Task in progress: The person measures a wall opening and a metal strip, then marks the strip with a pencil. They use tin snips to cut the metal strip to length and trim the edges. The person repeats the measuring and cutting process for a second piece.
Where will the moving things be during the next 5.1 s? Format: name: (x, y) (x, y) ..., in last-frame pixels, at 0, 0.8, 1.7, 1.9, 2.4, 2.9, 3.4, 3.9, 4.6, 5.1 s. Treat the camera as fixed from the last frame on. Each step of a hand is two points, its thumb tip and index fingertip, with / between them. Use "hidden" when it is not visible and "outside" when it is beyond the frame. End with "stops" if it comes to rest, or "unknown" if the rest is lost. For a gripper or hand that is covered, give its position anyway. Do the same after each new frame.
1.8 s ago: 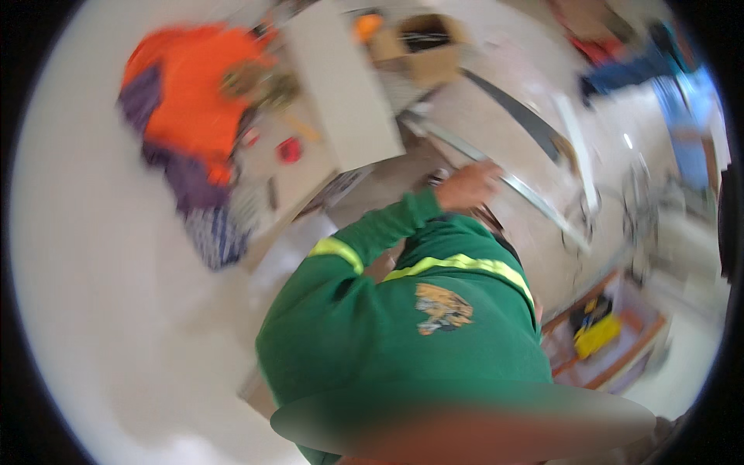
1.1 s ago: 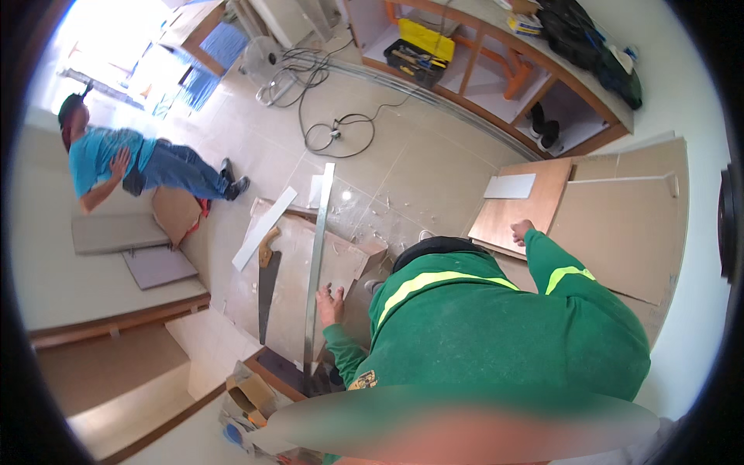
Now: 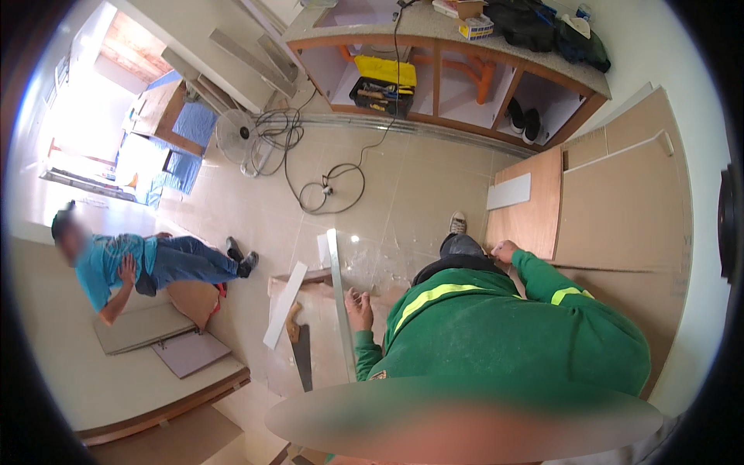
long metal strip: (341, 302) (341, 302) (341, 302) (341, 302) (341, 302) (341, 302) (341, 302) (341, 302) (379, 304) (372, 295)
yellow-handled tin snips: hidden outside outside outside (413, 120) (377, 282) (365, 316) (410, 249) (438, 273) (420, 282)
left hand: (366, 292)/(352, 286) (458, 58)/(452, 42) outside (420, 14)/(437, 30) (414, 160)/(443, 158) (350, 290)/(353, 270) (338, 315)/(351, 297) (366, 340)/(345, 345) (380, 303)/(365, 300) (376, 291)/(368, 291)
right hand: (493, 253)/(495, 256) (525, 251)/(527, 250) (531, 160)/(530, 163) (513, 71)/(509, 71) (443, 128)/(415, 150) (405, 279)/(382, 269) (388, 292)/(379, 290) (427, 250)/(431, 245) (455, 281)/(455, 269) (439, 288)/(435, 278)

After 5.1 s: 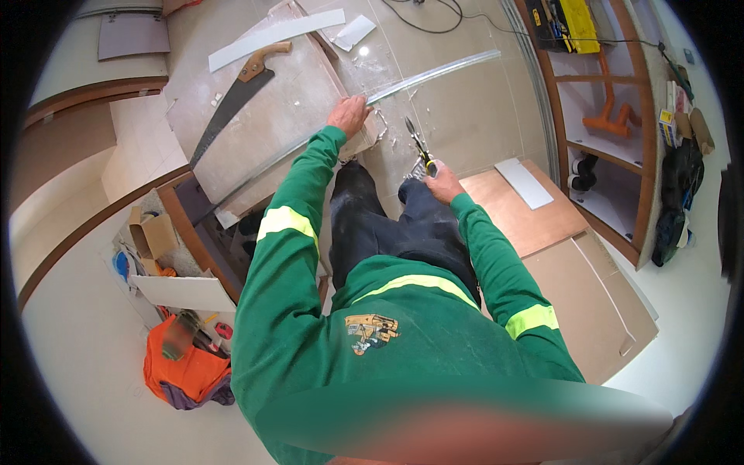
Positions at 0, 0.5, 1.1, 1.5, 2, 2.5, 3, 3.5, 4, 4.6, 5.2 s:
yellow-handled tin snips: (423, 153) (410, 138) (402, 140) (401, 142) (402, 145) (402, 146) (402, 141) (403, 133) (409, 142) (408, 139) (396, 133)
right hand: (424, 175)/(428, 163) (413, 160)/(416, 149) (407, 165)/(413, 148) (404, 166)/(413, 154) (404, 163)/(414, 158) (399, 161)/(405, 160) (404, 161)/(413, 157) (405, 153)/(417, 147) (408, 162)/(418, 153) (408, 153)/(417, 146) (394, 141)/(399, 138)

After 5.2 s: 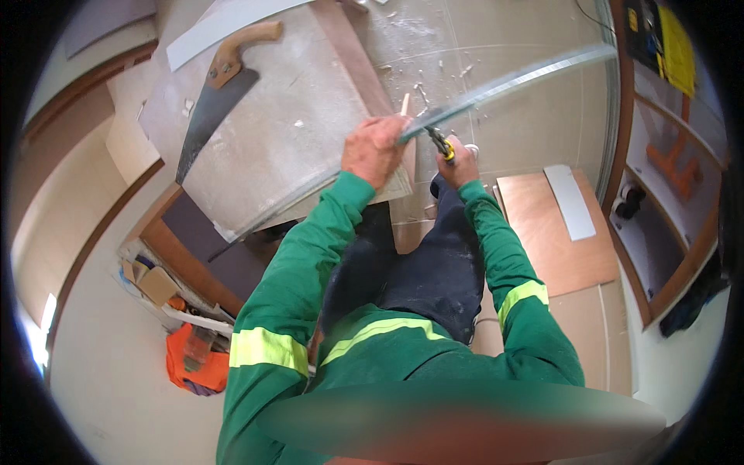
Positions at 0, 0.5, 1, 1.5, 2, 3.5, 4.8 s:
long metal strip: (389, 142) (402, 125) (348, 172) (355, 167) (385, 145) (328, 188) (327, 181)
yellow-handled tin snips: (443, 145) (529, 238) (326, 135) (266, 132) stops
left hand: (403, 138)/(406, 124) (411, 133)/(406, 114) (378, 168)/(349, 145) (353, 182)/(341, 164) (297, 151)/(277, 158) stops
right hand: (438, 153)/(444, 148) (512, 251)/(521, 245) (370, 157)/(370, 85) (496, 68)/(559, 67) (624, 46)/(604, 40) (378, 218)/(366, 204) (294, 229)/(277, 218)

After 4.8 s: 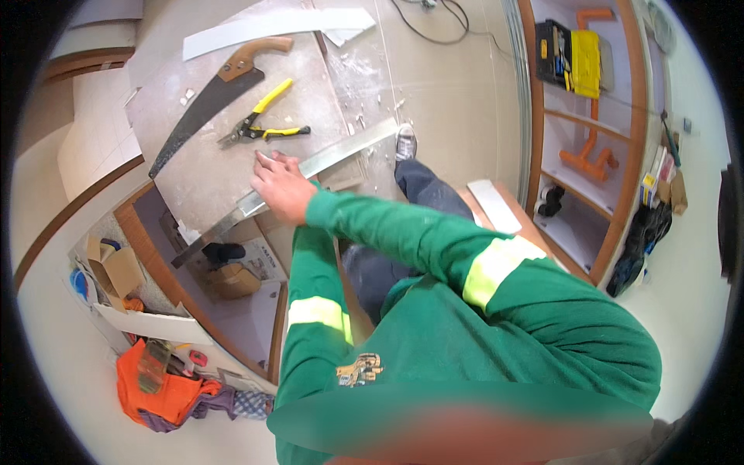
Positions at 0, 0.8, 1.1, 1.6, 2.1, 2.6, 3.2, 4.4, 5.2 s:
long metal strip: (302, 170) (315, 169) (267, 201) (265, 195) (332, 161) (290, 186) (289, 182) (574, 152) (558, 204)
short cut metal strip: hidden hidden hidden hidden hidden hidden (549, 155) (592, 268) (540, 308)
left hand: (277, 151)/(260, 151) (290, 156)/(253, 160) (291, 163)/(256, 162) (238, 206)/(252, 199) (237, 202)/(243, 200) (235, 196)/(249, 190) (246, 194)/(253, 187) (566, 116)/(567, 128) (566, 200)/(563, 205)
right hand: (277, 203)/(264, 191) (520, 71)/(519, 69) (319, 203)/(305, 200) (287, 201)/(277, 196) (495, 95)/(496, 93) (278, 213)/(275, 208) (569, 168)/(570, 165) (599, 272)/(599, 270) (541, 313)/(537, 313)

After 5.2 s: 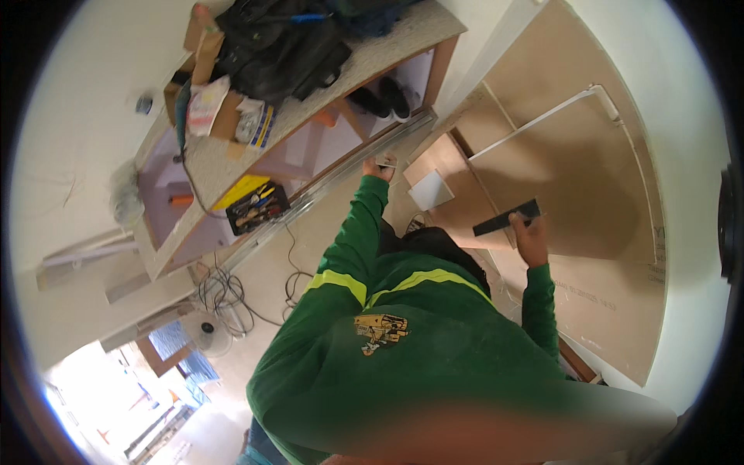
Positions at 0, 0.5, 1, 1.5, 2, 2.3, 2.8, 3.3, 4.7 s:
long metal strip: (382, 164) (441, 95) (450, 81) (449, 77) hidden hidden hidden hidden hidden
short cut metal strip: (507, 219) (508, 263) (444, 295) (429, 313) (427, 365) (439, 396) (449, 387) (463, 396) hidden
left hand: (371, 155)/(379, 153) (443, 92)/(443, 94) (468, 93)/(463, 88) (473, 81)/(469, 77) (461, 160)/(460, 155) (448, 369)/(474, 377) (444, 384)/(447, 393) (457, 392)/(450, 400) (554, 407)/(561, 405)
right hand: (513, 217)/(517, 209) (515, 259)/(519, 263) (451, 289)/(463, 292) (439, 314)/(451, 327) (432, 375)/(431, 375) (437, 405)/(441, 405) (395, 404)/(391, 397) (373, 399)/(370, 392) (533, 425)/(530, 424)

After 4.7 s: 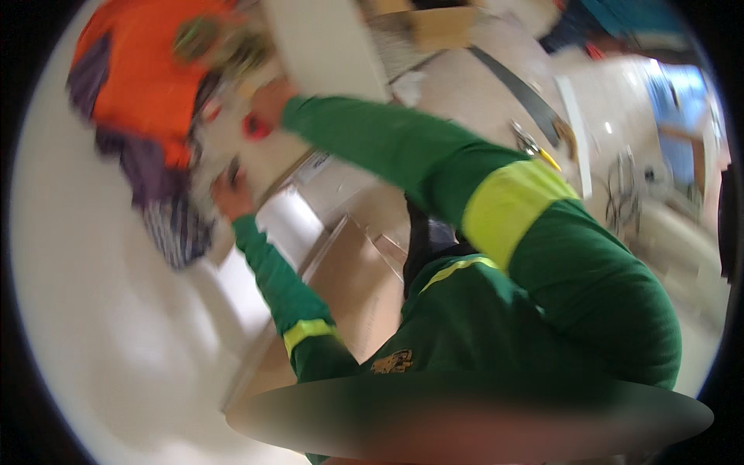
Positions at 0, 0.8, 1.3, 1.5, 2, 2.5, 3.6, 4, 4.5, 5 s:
short cut metal strip: hidden (490, 164) (490, 164) (490, 164) (492, 184) (497, 189) (497, 192) (496, 195) (498, 195) (492, 190)
yellow pencil: hidden (534, 210) (542, 211) (527, 224) (520, 242) (529, 229) (536, 248) (530, 256) (529, 256) (514, 182)
metal try square: (232, 173) (500, 168) (523, 201) (528, 211) (522, 225) (531, 215) (535, 221) (536, 220) (537, 221) (460, 209)
left hand: (244, 167)/(226, 165) (468, 183)/(479, 174) (492, 210)/(503, 203) (499, 218)/(509, 210) (500, 207)/(513, 201) (502, 222)/(524, 215) (504, 223)/(522, 220) (504, 223)/(521, 219) (506, 224)/(521, 221) (450, 212)/(450, 196)
right hand: (265, 111)/(269, 106) (516, 217)/(517, 216) (524, 208)/(517, 209) (509, 220)/(501, 219) (502, 237)/(495, 236) (510, 220)/(502, 219) (528, 234)/(529, 229) (522, 240)/(522, 235) (521, 241)/(520, 237) (490, 188)/(493, 176)

